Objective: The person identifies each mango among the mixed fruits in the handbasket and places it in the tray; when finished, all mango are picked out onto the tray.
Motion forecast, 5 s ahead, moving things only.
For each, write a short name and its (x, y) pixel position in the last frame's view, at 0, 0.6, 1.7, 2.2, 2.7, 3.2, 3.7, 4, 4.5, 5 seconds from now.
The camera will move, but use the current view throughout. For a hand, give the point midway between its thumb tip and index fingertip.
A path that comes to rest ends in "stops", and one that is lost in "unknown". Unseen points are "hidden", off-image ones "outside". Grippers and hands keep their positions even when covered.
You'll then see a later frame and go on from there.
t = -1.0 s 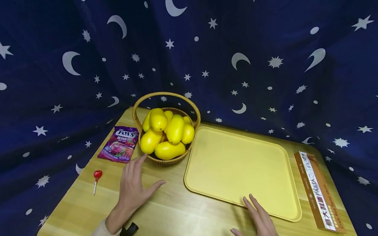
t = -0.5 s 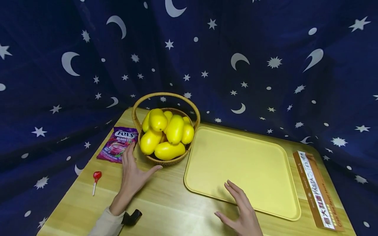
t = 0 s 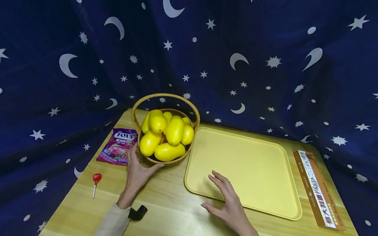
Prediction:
yellow mango: (175, 130) (175, 130) (175, 130) (175, 130) (179, 133) (184, 138) (189, 141) (193, 144) (204, 145) (209, 144)
right hand: (209, 193) (191, 173) (175, 134) (173, 135) (178, 138) (183, 145) (189, 151) (194, 153) (205, 152) (210, 149)

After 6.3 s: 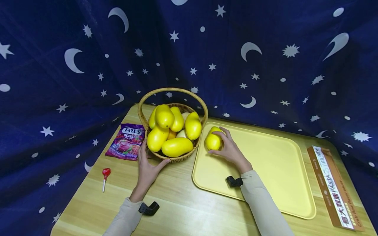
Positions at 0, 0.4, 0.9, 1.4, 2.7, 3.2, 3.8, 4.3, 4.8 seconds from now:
yellow mango: (177, 147) (177, 147) (177, 147) (177, 147) (177, 147) (176, 148) (176, 148) (179, 144) (190, 142)
right hand: (215, 144) (215, 142) (216, 141) (216, 141) (185, 150) (179, 150) (179, 150) (182, 146) (195, 145)

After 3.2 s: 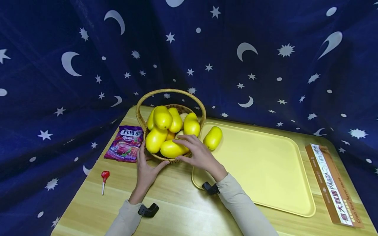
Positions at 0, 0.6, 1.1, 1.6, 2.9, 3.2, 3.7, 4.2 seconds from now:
yellow mango: (175, 149) (175, 149) (177, 145) (188, 143) (233, 140) stops
right hand: (177, 150) (177, 150) (181, 147) (193, 145) (237, 140) (239, 141) (240, 142) (240, 145)

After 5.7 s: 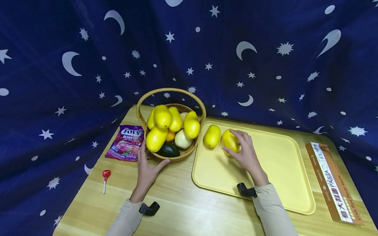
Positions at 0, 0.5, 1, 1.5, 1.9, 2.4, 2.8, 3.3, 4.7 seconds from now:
yellow mango: (192, 125) (192, 125) (192, 125) (191, 125) (190, 125) (190, 125) (191, 127) (197, 133) (249, 138)
right hand: (232, 141) (207, 139) (192, 138) (189, 134) (190, 132) (189, 134) (192, 136) (199, 144) (254, 147)

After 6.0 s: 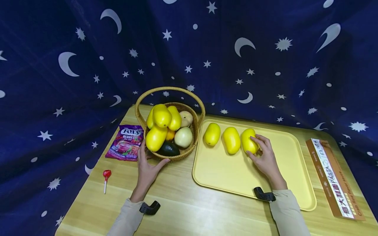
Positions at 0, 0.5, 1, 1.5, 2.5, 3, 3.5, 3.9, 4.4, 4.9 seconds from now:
right hand: (255, 147) (255, 146) (254, 145) (254, 145) (224, 145) (202, 147) (193, 148) (186, 138) (167, 123) (161, 118)

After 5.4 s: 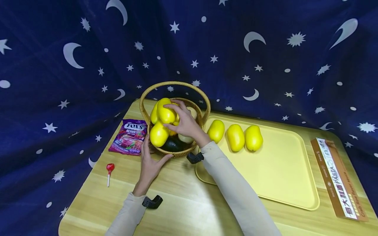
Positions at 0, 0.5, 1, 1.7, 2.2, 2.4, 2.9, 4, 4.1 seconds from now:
yellow mango: (167, 111) (168, 110) (175, 114) (188, 122) (197, 129) (203, 131) (229, 139) (274, 140) (275, 141)
right hand: (167, 116) (169, 116) (175, 121) (189, 130) (200, 138) (206, 141) (233, 149) (279, 147) (280, 148)

